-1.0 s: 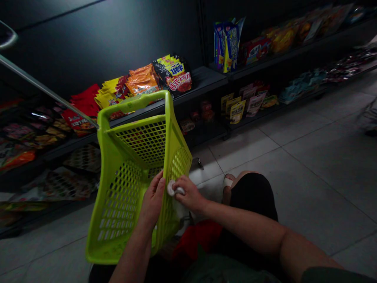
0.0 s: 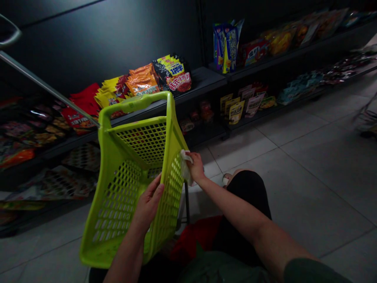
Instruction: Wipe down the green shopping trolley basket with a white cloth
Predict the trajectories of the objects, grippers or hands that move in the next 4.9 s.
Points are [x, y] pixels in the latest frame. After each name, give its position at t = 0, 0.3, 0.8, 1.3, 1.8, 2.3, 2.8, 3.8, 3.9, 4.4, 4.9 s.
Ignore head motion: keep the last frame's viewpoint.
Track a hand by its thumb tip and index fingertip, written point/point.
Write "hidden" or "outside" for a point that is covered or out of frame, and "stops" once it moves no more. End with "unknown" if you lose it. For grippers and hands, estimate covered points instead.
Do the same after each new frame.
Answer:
white cloth: [186, 166] [174, 183] [178, 193] [179, 199] [176, 208] [173, 221] [177, 211] [172, 189] [173, 188] [183, 165] [189, 162]
left hand: [163, 184]/[163, 174] [163, 185]/[163, 175] [163, 185]/[162, 175] [162, 182]/[162, 173] [162, 182]/[162, 172] [162, 182]/[162, 173] [162, 183]/[162, 173] [169, 180]/[161, 165] [167, 180]/[162, 165] [165, 183]/[161, 168] [165, 190]/[163, 174]
right hand: [187, 164]/[183, 158] [178, 186]/[172, 184] [178, 191]/[175, 188] [176, 191]/[175, 186] [175, 205]/[172, 202] [177, 210]/[173, 212] [179, 204]/[177, 206] [170, 194]/[174, 175] [170, 192]/[172, 176] [183, 167]/[183, 162] [190, 162]/[192, 157]

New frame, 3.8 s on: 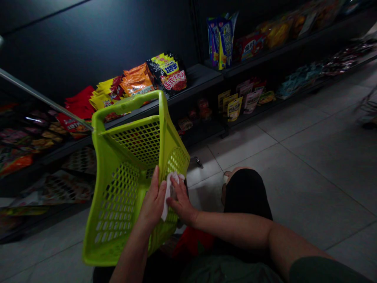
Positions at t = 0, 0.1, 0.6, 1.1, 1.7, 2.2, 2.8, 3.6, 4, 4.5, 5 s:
white cloth: [170, 190] [170, 189] [180, 166] [187, 162] [174, 183] [178, 184] [173, 197] [178, 183] [178, 185] stops
left hand: [165, 182]/[157, 167] [163, 181]/[157, 167] [160, 185]/[157, 170] [161, 192]/[159, 175] [157, 191]/[155, 175] stops
right hand: [167, 195]/[171, 176] [168, 193]/[169, 177] [180, 168]/[181, 162] [188, 162]/[189, 156] [174, 187]/[171, 182] [180, 184]/[178, 179] [174, 194]/[171, 191] [179, 186]/[178, 180] stops

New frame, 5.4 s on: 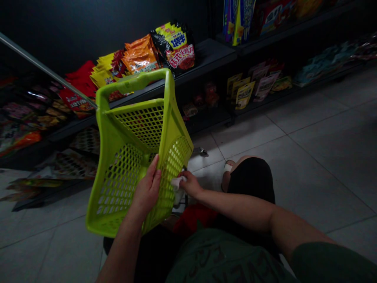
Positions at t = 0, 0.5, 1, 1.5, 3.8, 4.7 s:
green shopping trolley: [140, 153] [140, 153] [140, 154] [141, 156] [139, 164] [138, 165]
white cloth: [177, 185] [173, 219] [180, 163] [190, 141] [185, 164] [172, 148]
right hand: [178, 185]/[177, 179] [171, 220]/[168, 208] [178, 168]/[179, 159] [188, 145]/[187, 138] [188, 160]/[188, 156] [177, 151]/[175, 138]

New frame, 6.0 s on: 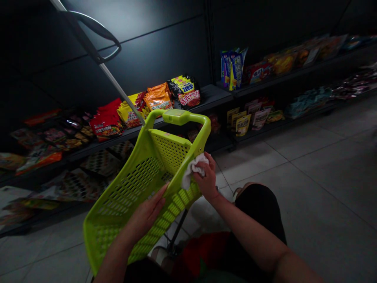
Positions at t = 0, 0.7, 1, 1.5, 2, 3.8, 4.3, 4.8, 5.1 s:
green shopping trolley: [150, 187] [145, 187] stops
white cloth: [194, 169] [191, 181] [190, 185] [192, 188] [193, 192] [197, 207] [198, 200] [199, 193] [199, 175]
left hand: [164, 199]/[167, 185] [153, 206]/[158, 190] [151, 204]/[157, 191] [166, 187]/[165, 191] stops
right hand: [197, 171]/[196, 167] [193, 183]/[192, 181] [193, 187]/[191, 184] [194, 187]/[194, 182] [196, 192]/[196, 187] [201, 202]/[202, 200] unknown

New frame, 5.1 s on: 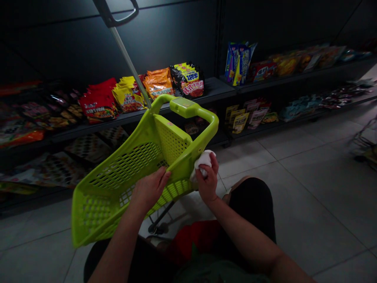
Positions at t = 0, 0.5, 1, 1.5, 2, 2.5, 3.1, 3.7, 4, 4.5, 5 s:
green shopping trolley: [144, 172] [144, 171] [144, 171] [144, 171] [144, 172] [144, 172] [141, 174] [138, 176] [141, 175] [141, 175] [135, 180]
white cloth: [202, 164] [198, 162] [199, 166] [199, 170] [199, 173] [198, 176] [198, 169] [197, 157] [203, 150] [199, 147] [210, 145]
left hand: [168, 173]/[164, 178] [168, 174]/[165, 178] [168, 173]/[165, 178] [168, 174]/[165, 178] [168, 174]/[165, 179] [168, 174]/[165, 178] [168, 174]/[165, 177] [166, 174]/[166, 178] [168, 176]/[168, 179] [165, 177]/[166, 181] [159, 184]/[162, 190]
right hand: [197, 169]/[197, 167] [190, 172]/[185, 167] [190, 176]/[187, 172] [192, 181]/[188, 175] [192, 185]/[188, 178] [192, 187]/[189, 179] [192, 179]/[188, 173] [182, 172]/[175, 163] [194, 162]/[186, 157] [185, 165]/[181, 161] [201, 150]/[201, 149]

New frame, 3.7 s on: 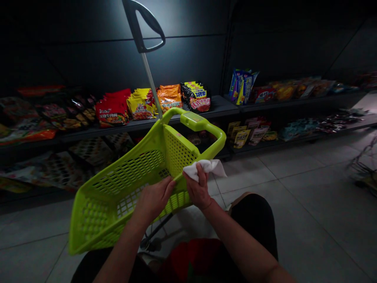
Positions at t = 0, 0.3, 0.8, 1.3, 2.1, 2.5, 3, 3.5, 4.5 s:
white cloth: [204, 168] [210, 162] [208, 160] [219, 158] [198, 194] [210, 166] [208, 142] [201, 142] [206, 187]
left hand: [173, 183]/[172, 186] [176, 184]/[174, 188] [173, 186]/[172, 190] [166, 192]/[167, 198] [157, 183]/[160, 192] [159, 185]/[154, 198] [150, 198]/[146, 211] [146, 203]/[143, 218] [137, 213]/[137, 228]
right hand: [188, 182]/[183, 172] [201, 173]/[194, 167] [194, 175]/[190, 171] [211, 163]/[211, 162] [182, 220]/[187, 205] [200, 168]/[200, 169] [194, 136]/[195, 138] [188, 138]/[186, 142] [206, 194]/[199, 190]

